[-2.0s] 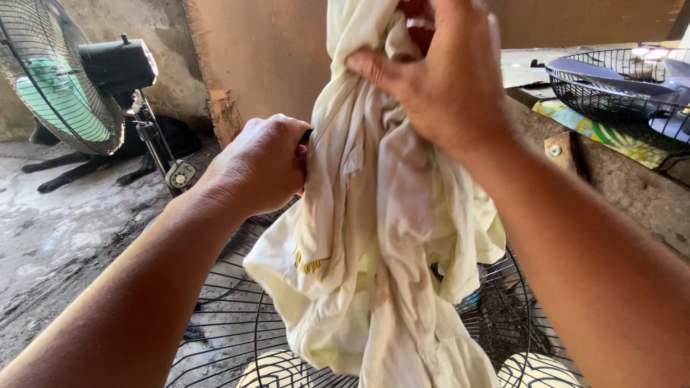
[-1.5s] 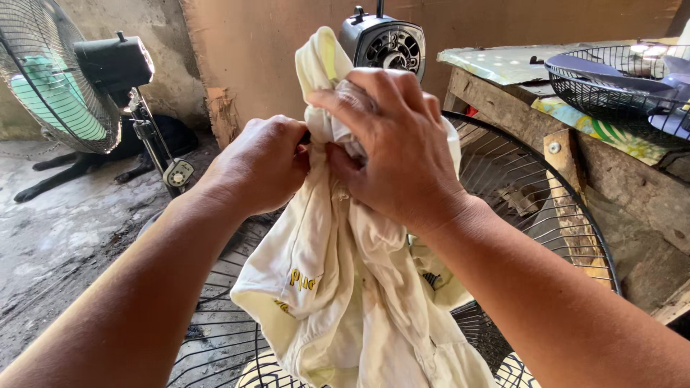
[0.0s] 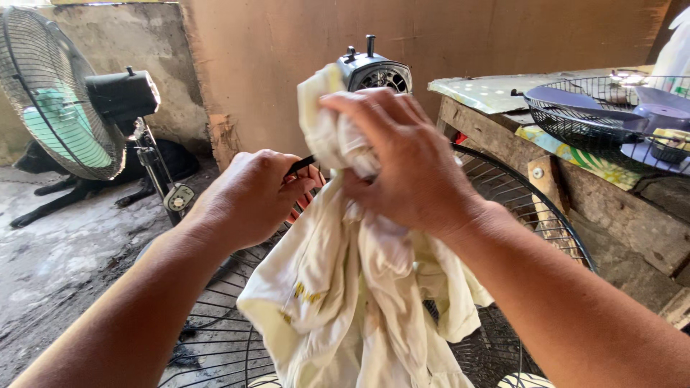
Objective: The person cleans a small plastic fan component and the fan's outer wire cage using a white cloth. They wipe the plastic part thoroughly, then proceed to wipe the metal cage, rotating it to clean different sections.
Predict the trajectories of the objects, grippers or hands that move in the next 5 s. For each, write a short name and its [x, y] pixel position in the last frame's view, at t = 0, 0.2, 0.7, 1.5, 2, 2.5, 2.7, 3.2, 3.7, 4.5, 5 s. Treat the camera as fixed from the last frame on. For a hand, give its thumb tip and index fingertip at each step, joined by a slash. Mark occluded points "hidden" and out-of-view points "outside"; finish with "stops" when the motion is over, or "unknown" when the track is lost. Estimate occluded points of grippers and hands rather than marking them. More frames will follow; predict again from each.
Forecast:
white cloth with yellow lettering: [361, 253] [406, 251] [418, 255] [362, 255] [439, 269] [397, 259] [356, 266] [387, 260] [462, 267] [419, 241] [394, 257]
black wire fan cage: [372, 307] [369, 299] [370, 303] [370, 308] [371, 305] [368, 308] [374, 308] [365, 309] [369, 299] [396, 295] [381, 300]
left hand: [316, 181]/[304, 191] [316, 180]/[313, 187] [317, 178]/[315, 188] [315, 177]/[304, 188] [317, 181]/[312, 190] [314, 178]/[313, 187] [310, 182]/[300, 187] [306, 183]/[307, 190] [304, 180]/[299, 187] [247, 257]/[235, 221] [324, 164]/[320, 172]
right hand: [345, 175]/[329, 102] [413, 169]/[418, 103] [429, 163]/[438, 106] [337, 168]/[341, 113] [454, 180]/[478, 132] [386, 162]/[394, 106] [312, 185]/[324, 123] [382, 172]/[399, 109] [468, 179]/[490, 136] [369, 150]/[358, 94] [346, 162]/[329, 107]

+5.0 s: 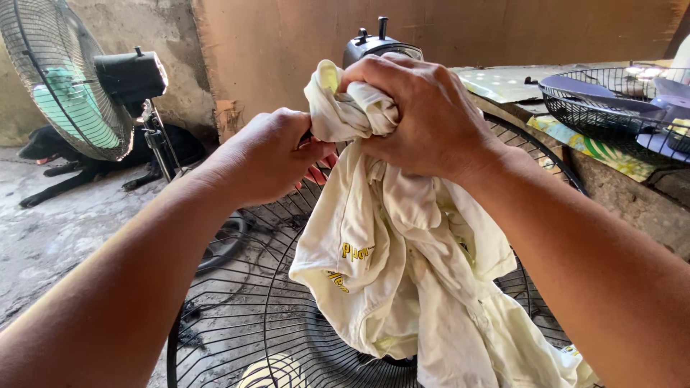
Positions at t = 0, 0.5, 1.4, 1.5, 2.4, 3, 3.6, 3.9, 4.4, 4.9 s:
white cloth with yellow lettering: [404, 237] [467, 255] [387, 234] [392, 229] [456, 243] [369, 238] [483, 264] [491, 233] [468, 191] [426, 203]
black wire fan cage: [388, 280] [382, 282] [392, 272] [392, 272] [376, 271] [392, 276] [373, 272] [388, 261] [417, 247] [400, 256]
left hand: [336, 143]/[331, 152] [330, 154]/[337, 143] [338, 145]/[329, 151] [341, 142]/[339, 148] [329, 150]/[337, 141] [327, 153]/[312, 157] [325, 149]/[336, 139] [299, 150]/[313, 136] [264, 230]/[271, 200] [226, 249]/[238, 227]
right hand: [359, 141]/[344, 83] [483, 157]/[507, 112] [341, 145]/[337, 85] [367, 139]/[364, 80] [473, 142]/[493, 102] [333, 158]/[331, 88] [517, 177]/[556, 139] [514, 133]/[552, 100] [459, 93]/[468, 42] [397, 105]/[389, 47]

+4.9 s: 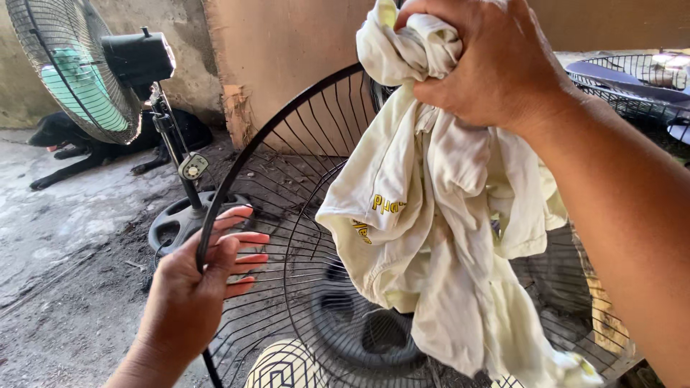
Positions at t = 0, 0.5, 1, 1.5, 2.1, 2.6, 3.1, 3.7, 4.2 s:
white cloth with yellow lettering: [444, 194] [438, 200] [423, 217] [423, 217] [483, 240] [445, 221] [393, 221] [489, 248] [392, 218]
black wire fan cage: [415, 248] [414, 248] [410, 260] [412, 260] [397, 256] [404, 257] [410, 260] [394, 256] [402, 256]
left hand: [236, 236]/[247, 214] [231, 256]/[242, 234] [261, 210]/[249, 177] [372, 115]/[360, 116] [353, 116]/[356, 116] [345, 133]/[360, 109] [352, 133]/[347, 124] [345, 103]/[353, 114] [346, 101]/[344, 134]
right hand: [417, 89]/[412, 24] [403, 92]/[396, 34] [383, 109]/[378, 54] [394, 110]/[382, 52] [515, 133]/[548, 87] [448, 111]/[458, 56] [386, 115]/[386, 51] [547, 149]/[575, 115] [377, 117]/[381, 59]

